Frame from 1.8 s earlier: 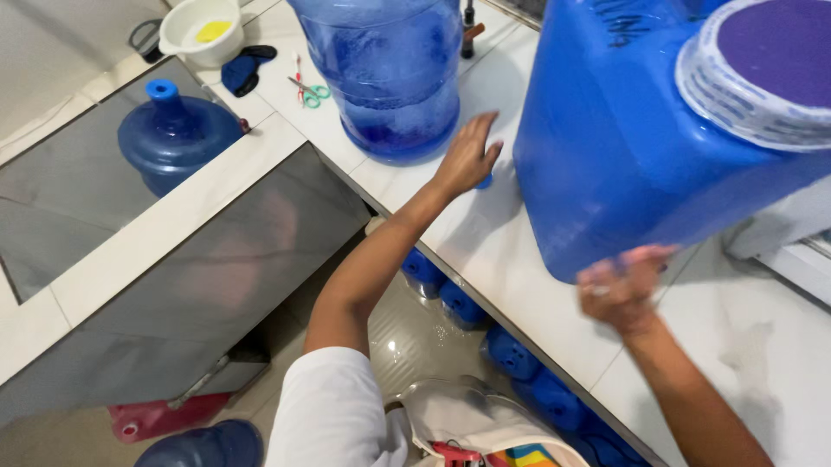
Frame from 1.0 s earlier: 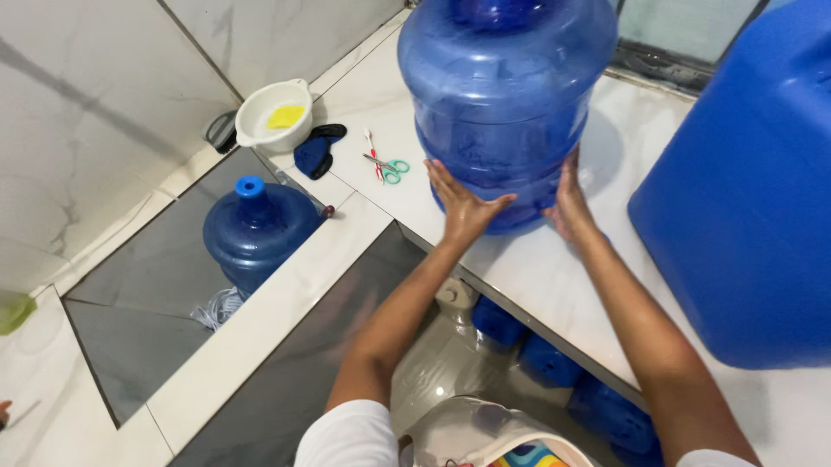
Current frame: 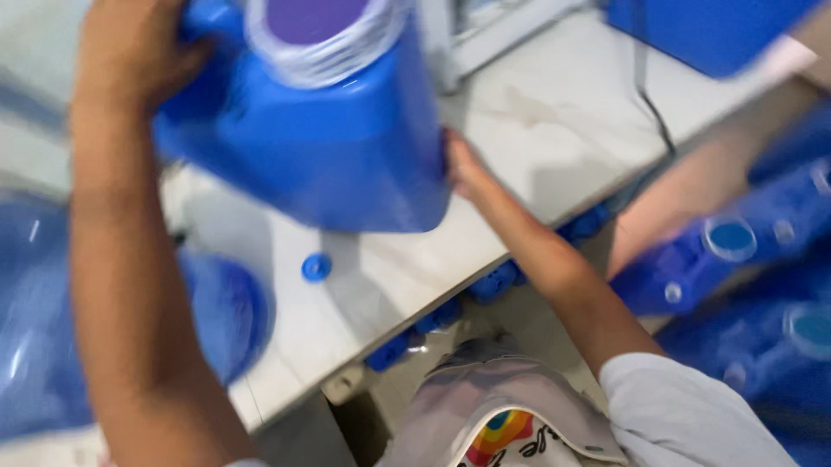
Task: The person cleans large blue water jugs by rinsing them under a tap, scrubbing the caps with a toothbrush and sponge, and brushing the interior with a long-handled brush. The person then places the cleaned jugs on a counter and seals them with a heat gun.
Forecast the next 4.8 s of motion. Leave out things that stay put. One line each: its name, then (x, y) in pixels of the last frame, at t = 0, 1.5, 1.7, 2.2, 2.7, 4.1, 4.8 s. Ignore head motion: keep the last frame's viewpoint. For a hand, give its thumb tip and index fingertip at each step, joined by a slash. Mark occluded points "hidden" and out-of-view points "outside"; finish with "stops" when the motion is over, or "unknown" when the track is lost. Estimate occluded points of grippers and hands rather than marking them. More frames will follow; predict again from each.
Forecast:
blue jerrycan with purple lid: (318, 117) (543, 450) outside (562, 417) (675, 429) hidden hidden
right hand: (442, 114)/(414, 128) (635, 419)/(608, 406) (665, 439)/(646, 433) outside outside (228, 211)/(224, 213) (164, 204)/(155, 205)

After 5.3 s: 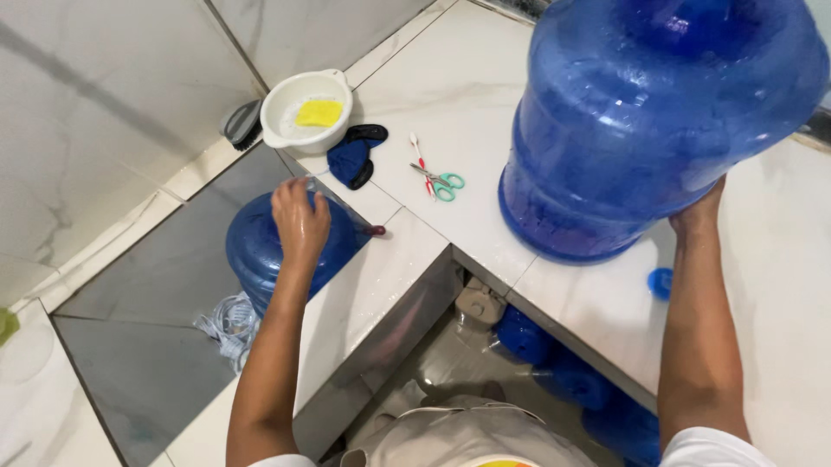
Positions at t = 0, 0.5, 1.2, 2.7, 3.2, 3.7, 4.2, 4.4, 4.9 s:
round ribbed blue water jug: (279, 253) (303, 253) (297, 264) (312, 263) (314, 265) (312, 263) (307, 261) (283, 256) (271, 255)
blue jug cap: (295, 203) (300, 203) (274, 221) (314, 220) (309, 220) (302, 216) (334, 182) (394, 182) hidden
green-handled scissors: (439, 182) (439, 182) (439, 182) (346, 224) (345, 223) (347, 214) (382, 186) (411, 188) hidden
yellow sponge: (319, 113) (319, 113) (319, 113) (319, 113) (319, 113) (319, 113) (319, 113) (319, 113) (302, 124)
left hand: (319, 195)/(305, 178) (316, 185)/(311, 178) (298, 213)/(299, 208) (331, 195)/(335, 206) (333, 199)/(338, 215) (331, 194)/(339, 212) (323, 218)/(330, 203) (243, 201)/(248, 189) (222, 197)/(230, 184)
right hand: (719, 144)/(698, 124) (550, 195)/(555, 176) (285, 181)/(302, 205) (324, 190)/(355, 217) (318, 193)/(360, 220) (315, 194)/(361, 213) (379, 192)/(395, 195) (420, 196)/(438, 192) (328, 149)/(313, 120)

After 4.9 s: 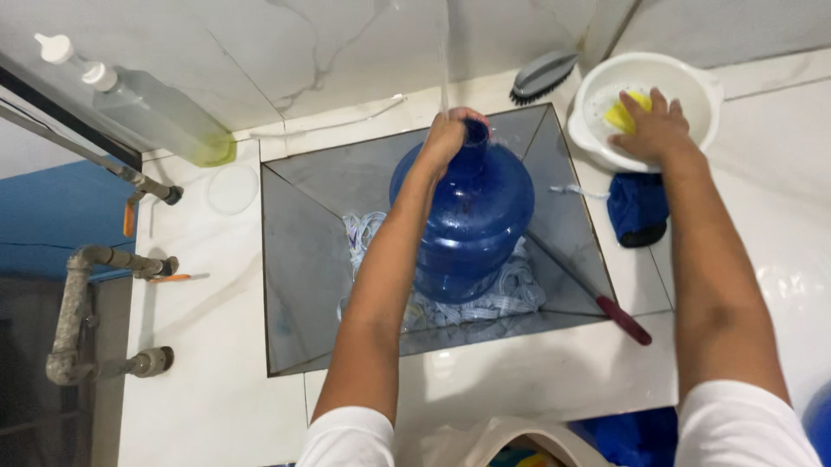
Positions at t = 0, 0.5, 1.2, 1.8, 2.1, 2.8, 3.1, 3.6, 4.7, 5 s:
yellow sponge: (627, 112) (496, 86) (429, 128) (619, 101) (636, 132) stops
small whitish plastic strip: (575, 191) (575, 191) (575, 191) (575, 191) (540, 214) (440, 134) (445, 132) hidden hidden hidden
left hand: (468, 134)/(487, 125) (453, 122)/(466, 114) (436, 124)/(455, 118) (445, 140)/(461, 130) (451, 136)/(452, 132) (435, 137)/(446, 126) (431, 127)/(446, 126) (435, 126)/(451, 131) (450, 142)/(447, 134) (456, 140)/(467, 132)
right hand: (611, 143)/(621, 96) (503, 99)/(479, 61) (414, 98)/(433, 107) (602, 111)/(617, 101) (545, 235)/(543, 218) (444, 95)/(442, 111) (445, 95)/(442, 105) (456, 177)/(455, 166) (466, 169)/(469, 164) (464, 164)/(466, 166)

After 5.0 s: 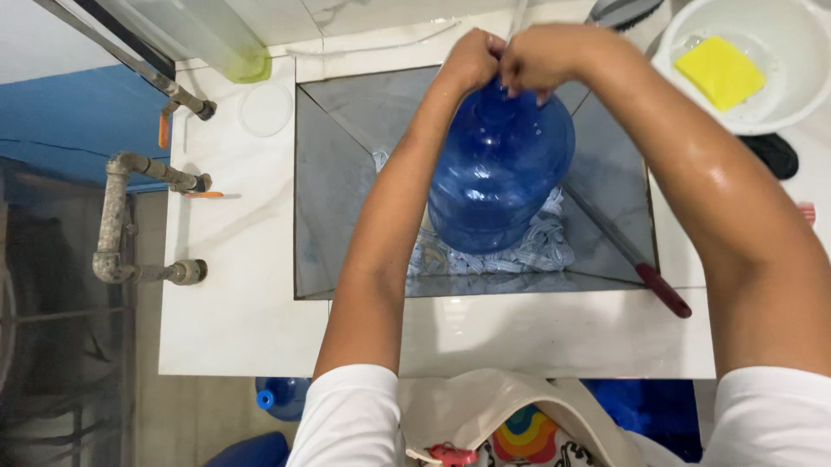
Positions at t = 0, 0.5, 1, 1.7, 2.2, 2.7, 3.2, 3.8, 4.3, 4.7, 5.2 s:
round ribbed blue water jug: (497, 162) (495, 159) (490, 161) (552, 207) (553, 221) (549, 211) (539, 210) (561, 214) (623, 299) (645, 312) (640, 307)
long-handled brush with red grip: (613, 237) (613, 237) (610, 269) outside outside outside hidden outside outside hidden hidden
left hand: (507, 69)/(521, 61) (512, 55)/(531, 56) (501, 65)/(525, 54) (686, 122)/(695, 177) (826, 271)/(765, 250) (662, 244)/(667, 203) (635, 224)/(652, 171) (691, 341)/(764, 312) outside outside outside
right hand: (513, 97)/(515, 100) (579, 210)/(579, 204) (624, 234)/(648, 218) outside/(794, 457) outside (789, 356)/(778, 306) (775, 325)/(762, 281) outside outside outside outside

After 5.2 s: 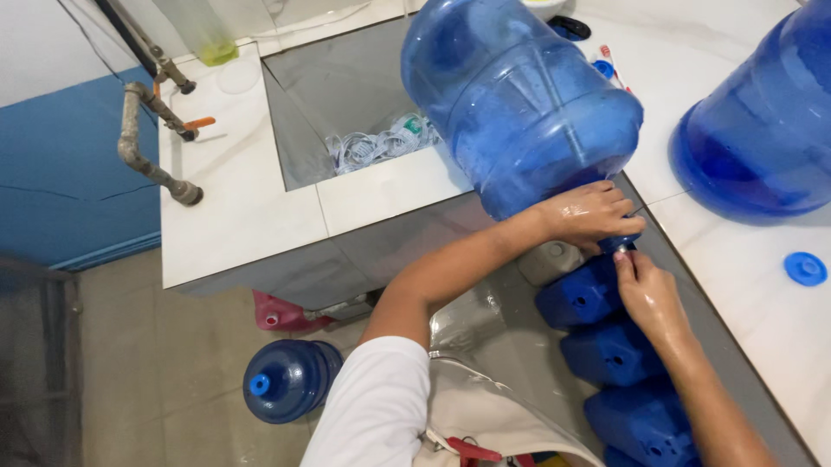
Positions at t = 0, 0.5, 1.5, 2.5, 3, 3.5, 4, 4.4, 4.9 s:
round ribbed blue water jug: (522, 106) (527, 104) (519, 95) (534, 79) (507, 82) (515, 84) (524, 90) (526, 98) (518, 97)
long-handled brush with red grip: (580, 156) (556, 173) (609, 240) (610, 259) (613, 259) (605, 234) (607, 222) (587, 160) (553, 160)
left hand: (595, 252)/(636, 226) (596, 251)/(646, 221) (586, 243)/(626, 214) (592, 208)/(630, 185) (581, 192)/(616, 172) (579, 203)/(611, 185) (579, 223)/(622, 195) (614, 220)/(643, 201) (592, 234)/(637, 205)
right hand: (627, 250)/(631, 255) (631, 257)/(626, 262) (680, 342)/(673, 372) (691, 402)/(679, 411) (688, 391)/(675, 420) (690, 348)/(687, 373) (683, 315)/(693, 324) (672, 279)/(681, 266) (623, 244)/(628, 231)

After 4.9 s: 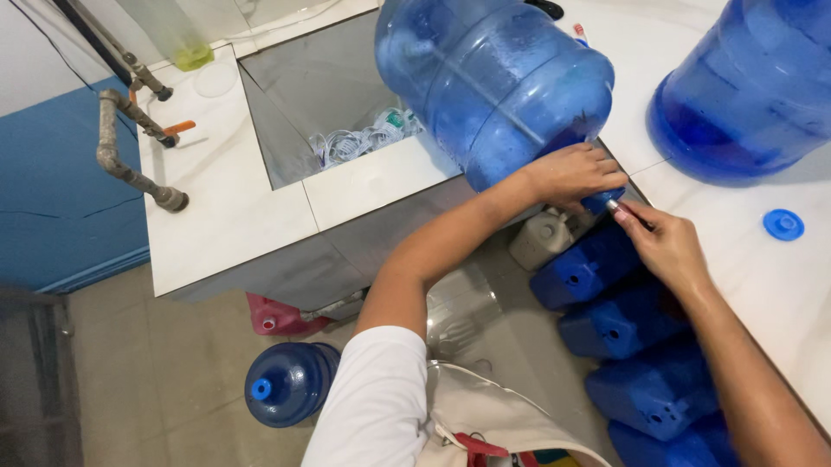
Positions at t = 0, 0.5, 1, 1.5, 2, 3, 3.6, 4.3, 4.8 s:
round ribbed blue water jug: (495, 80) (494, 75) (499, 74) (492, 66) (497, 64) (490, 67) (481, 72) (459, 82) (445, 72)
long-handled brush with red grip: (532, 140) (559, 110) (539, 130) (613, 234) (608, 246) (599, 233) (586, 209) (523, 136) (579, 200)
left hand: (576, 211)/(617, 178) (580, 200)/(622, 166) (586, 196)/(628, 158) (572, 193)/(604, 170) (574, 192)/(609, 159) (584, 174)/(608, 150) (576, 193)/(606, 177) (563, 210)/(594, 176) (553, 193)/(581, 166)
right hand: (606, 216)/(610, 204) (611, 209)/(621, 194) (613, 216)/(622, 206) (709, 346)/(707, 339) (690, 352)/(670, 386) (677, 344)/(663, 375) (654, 291)/(655, 321) (614, 221)/(619, 212) (676, 293)/(691, 309)

